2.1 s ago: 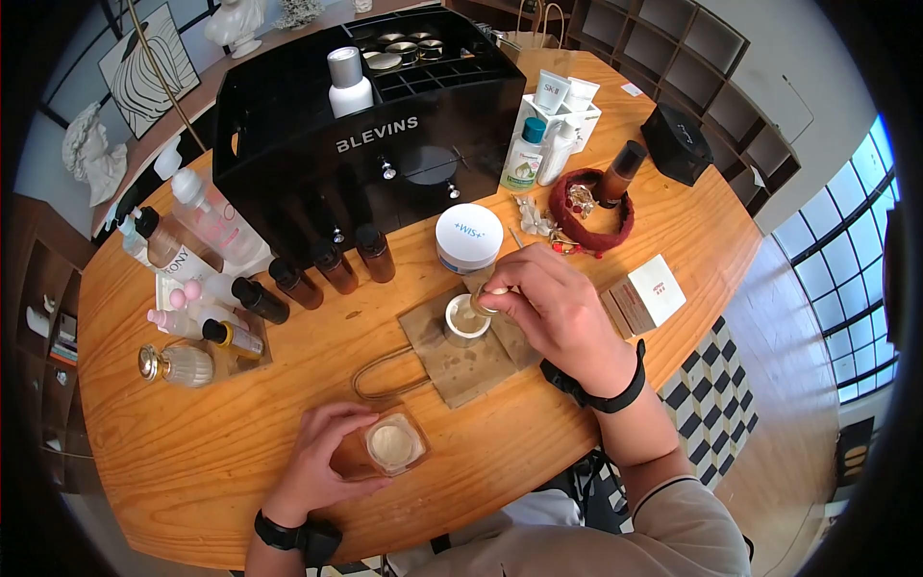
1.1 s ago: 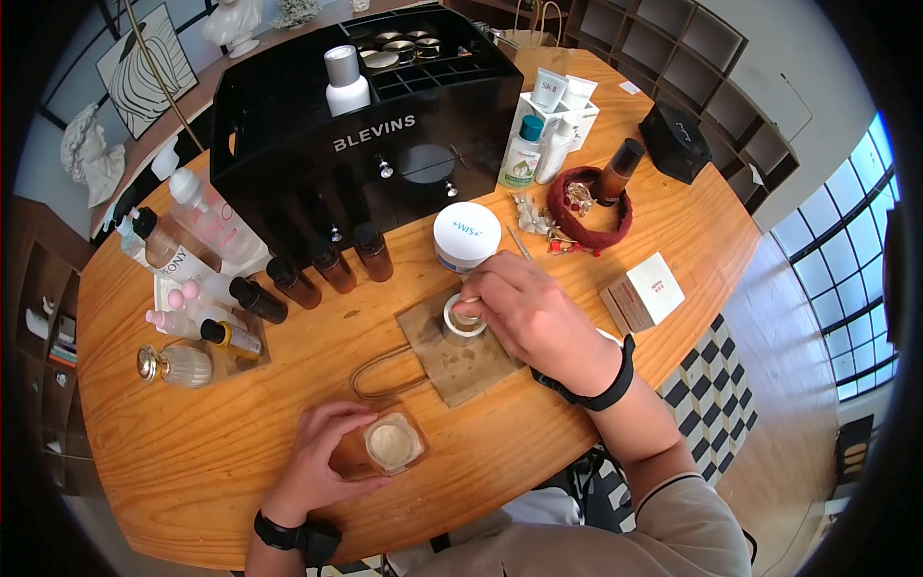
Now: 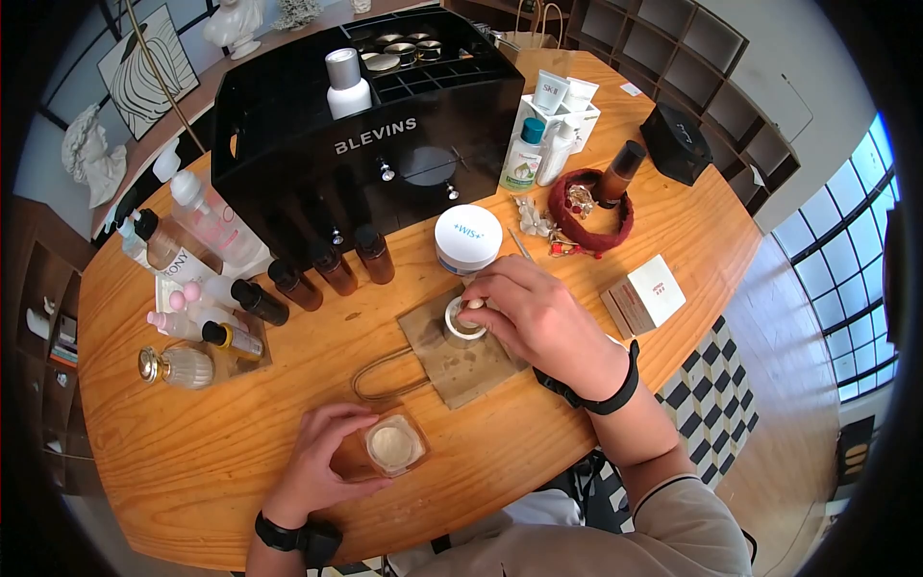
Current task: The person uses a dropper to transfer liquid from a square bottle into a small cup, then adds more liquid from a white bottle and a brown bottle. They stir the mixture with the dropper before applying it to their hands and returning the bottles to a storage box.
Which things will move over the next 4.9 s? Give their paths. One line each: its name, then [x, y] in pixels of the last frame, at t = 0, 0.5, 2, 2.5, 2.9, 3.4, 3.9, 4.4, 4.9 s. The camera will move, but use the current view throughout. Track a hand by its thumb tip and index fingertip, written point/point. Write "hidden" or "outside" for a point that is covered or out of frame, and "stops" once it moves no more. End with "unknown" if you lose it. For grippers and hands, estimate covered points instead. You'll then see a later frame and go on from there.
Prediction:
glass dropper with gold collar: [469, 310] [474, 307] [481, 300] [470, 306] [467, 308] [471, 309] [475, 305] [485, 300] [481, 300]
right hand: [468, 319]/[476, 302] [475, 315]/[484, 298] [479, 296]/[499, 284] [468, 308]/[487, 297] [466, 315]/[476, 300] [471, 318]/[478, 301] [478, 311]/[483, 292] [485, 300]/[500, 283] [477, 298]/[495, 283]

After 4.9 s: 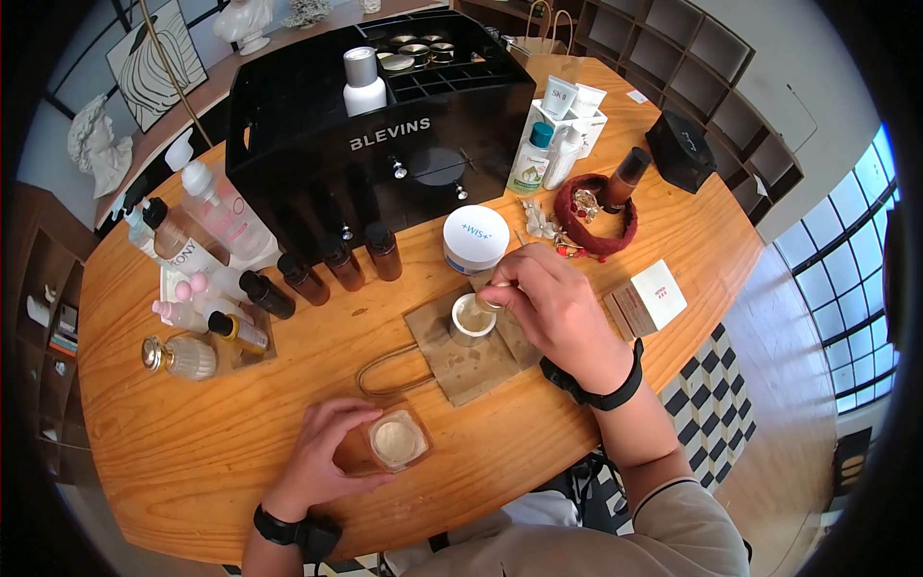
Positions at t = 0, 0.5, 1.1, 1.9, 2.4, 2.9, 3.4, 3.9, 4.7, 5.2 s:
square glass cream jar: [397, 440] [405, 434] [399, 433] [403, 430] [377, 438] [383, 436] [380, 430] [387, 431] [389, 441] [403, 443]
square gold jar lid: hidden hidden [588, 385] [528, 450] [383, 446] [395, 437] [394, 437] [402, 434] [403, 439] [402, 442]
left hand: [390, 478]/[376, 414] [391, 476]/[375, 409] [393, 474]/[373, 406] [391, 477]/[372, 404] [389, 475]/[356, 396] [390, 473]/[362, 396] [392, 473]/[363, 398] [390, 472]/[363, 398] [397, 478]/[367, 408] [389, 483]/[355, 402]
right hand: [485, 296]/[503, 281] [472, 306]/[485, 288] [558, 345]/[560, 280] [551, 494]/[501, 385] [417, 477]/[368, 431] [428, 466]/[378, 423] [430, 473]/[397, 414] [413, 498]/[400, 403] [437, 450]/[377, 402] [420, 461]/[369, 397]

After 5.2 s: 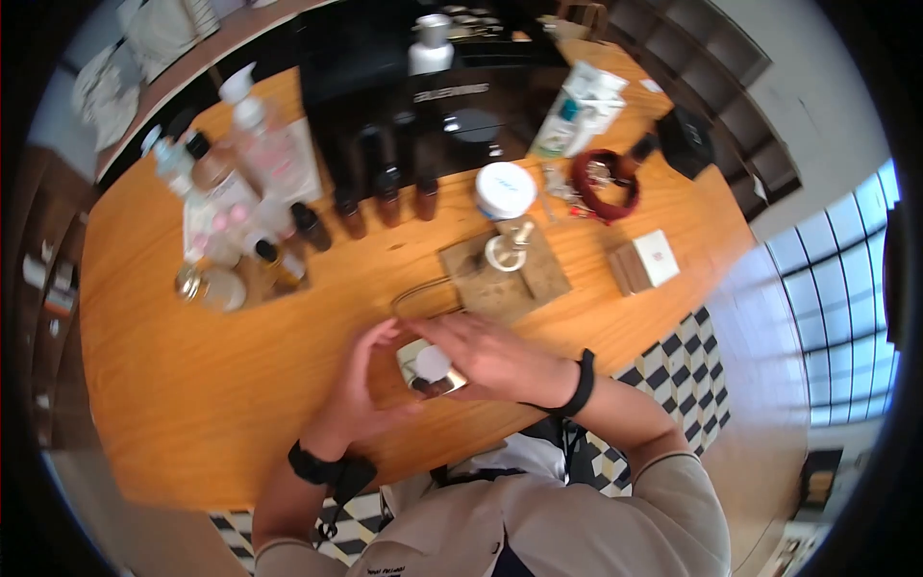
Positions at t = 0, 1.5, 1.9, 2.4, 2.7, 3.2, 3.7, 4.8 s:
square glass cream jar: [430, 371] [677, 250] stops
square gold jar lid: [431, 368] [680, 248] stops
white bottle: [430, 58] [430, 58] [430, 58] [430, 58] [421, 53] [396, 358] [451, 415] [454, 319]
silver dropper cap: [431, 30] [431, 30] [431, 30] hidden hidden hidden hidden [473, 290]
left hand: [423, 402]/[397, 325] [399, 368]/[390, 333] [382, 354]/[388, 352] [349, 342]/[362, 376] [358, 345]/[368, 379] [442, 367]/[404, 312] [478, 421]/[470, 395] [491, 338]/[480, 303]
right hand: [448, 385]/[413, 319] [756, 248]/[761, 232] [744, 171]/[748, 200] [383, 14]/[454, 1] [396, 15]/[437, 10] [353, 323]/[401, 308] [431, 430]/[468, 398] [485, 338]/[478, 282]

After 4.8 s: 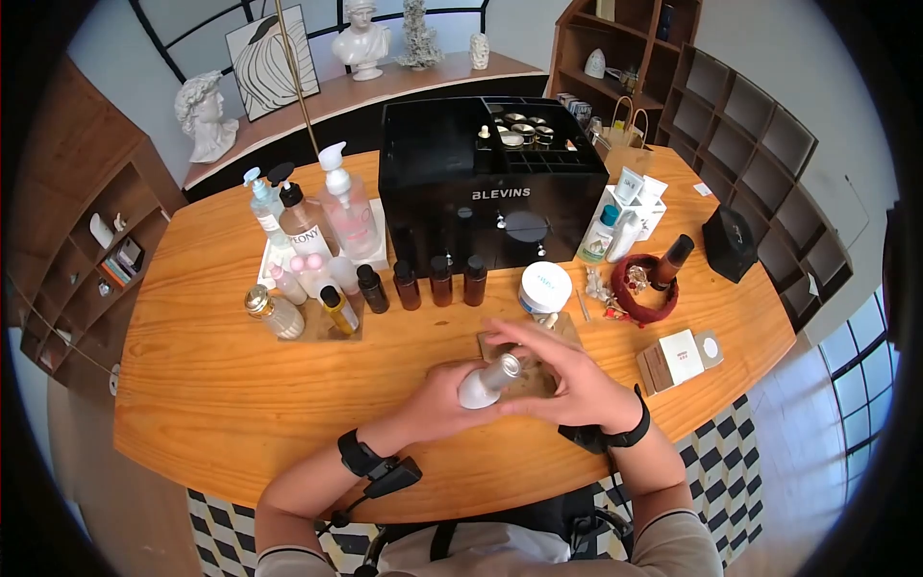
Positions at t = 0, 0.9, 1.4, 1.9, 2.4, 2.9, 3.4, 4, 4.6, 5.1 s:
white bottle: [477, 389] [491, 386] [490, 383] [498, 377] [479, 377] [468, 379] [471, 384] [472, 390] stops
silver dropper cap: [502, 371] [525, 362] [562, 345] [563, 345] [626, 302] [578, 347] [583, 347] [590, 348] [585, 350] [580, 349]
left hand: [504, 409]/[502, 379] [510, 410]/[506, 355] [495, 413]/[497, 361] [504, 405]/[506, 358] [486, 403]/[486, 363] [471, 399]/[471, 362] [475, 402]/[473, 367] [475, 409]/[473, 371] unknown
right hand: [489, 396]/[492, 347] [501, 391]/[506, 333] [539, 370]/[545, 317] [546, 365]/[556, 313] [603, 322]/[624, 279] [541, 354]/[555, 324] [539, 356]/[555, 328] [543, 352]/[563, 330] [535, 352]/[556, 333] [535, 354]/[553, 333]

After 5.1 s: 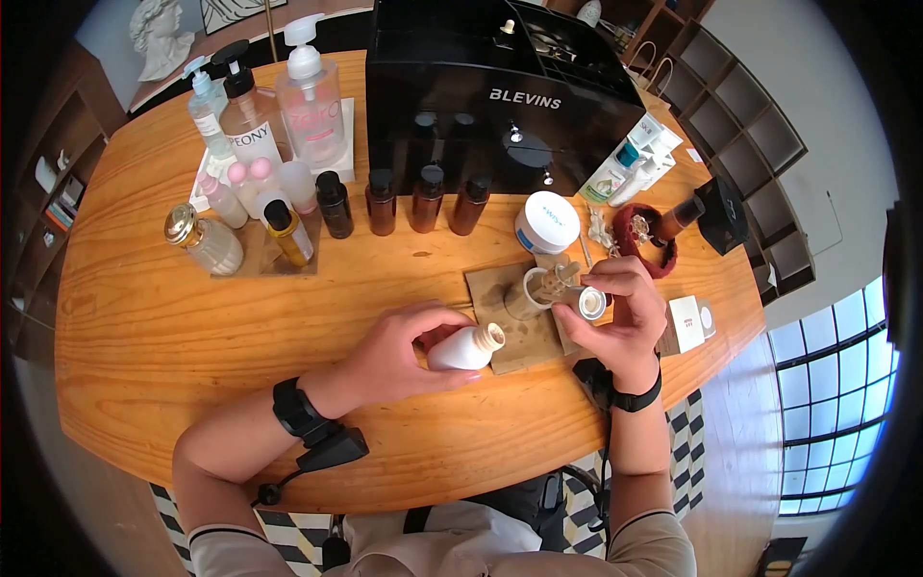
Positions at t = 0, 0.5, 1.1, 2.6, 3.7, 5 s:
white bottle: [464, 348] [464, 349] [464, 350] [464, 351] [464, 350] [519, 429]
silver dropper cap: [586, 301] [597, 302] [592, 287] [616, 247] [572, 273] [568, 275]
right hand: [555, 308]/[586, 284] [563, 304]/[594, 281] [563, 295]/[594, 264] [600, 260]/[629, 220] [560, 296]/[577, 249] [558, 296]/[574, 254]

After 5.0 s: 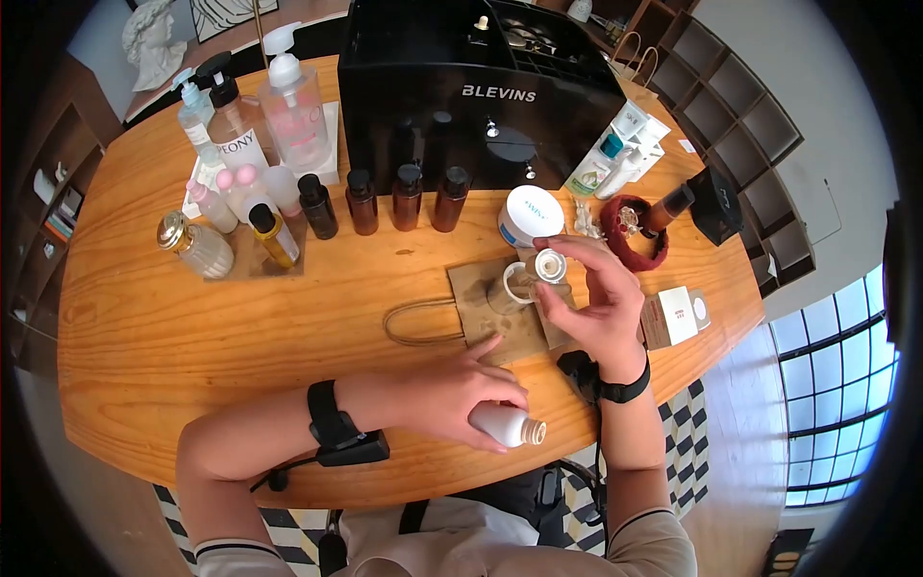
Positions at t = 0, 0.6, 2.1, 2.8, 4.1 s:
white bottle: [503, 424] [512, 422] [469, 452] [464, 408] [461, 411]
silver dropper cap: [545, 267] [610, 219] [585, 220] [501, 246] [493, 272]
small paper cup: [512, 287] [517, 285] [485, 312] stops
flat brown paper bag: [509, 310] [516, 308] [486, 333] stops
left hand: [498, 453]/[520, 414] [504, 454]/[529, 406] [465, 479]/[495, 436] [460, 432]/[486, 387] [456, 440]/[478, 395]
right hand: [536, 289]/[549, 245] [602, 236]/[618, 196] [590, 225]/[583, 201] [498, 275]/[485, 214] [504, 297]/[477, 251]

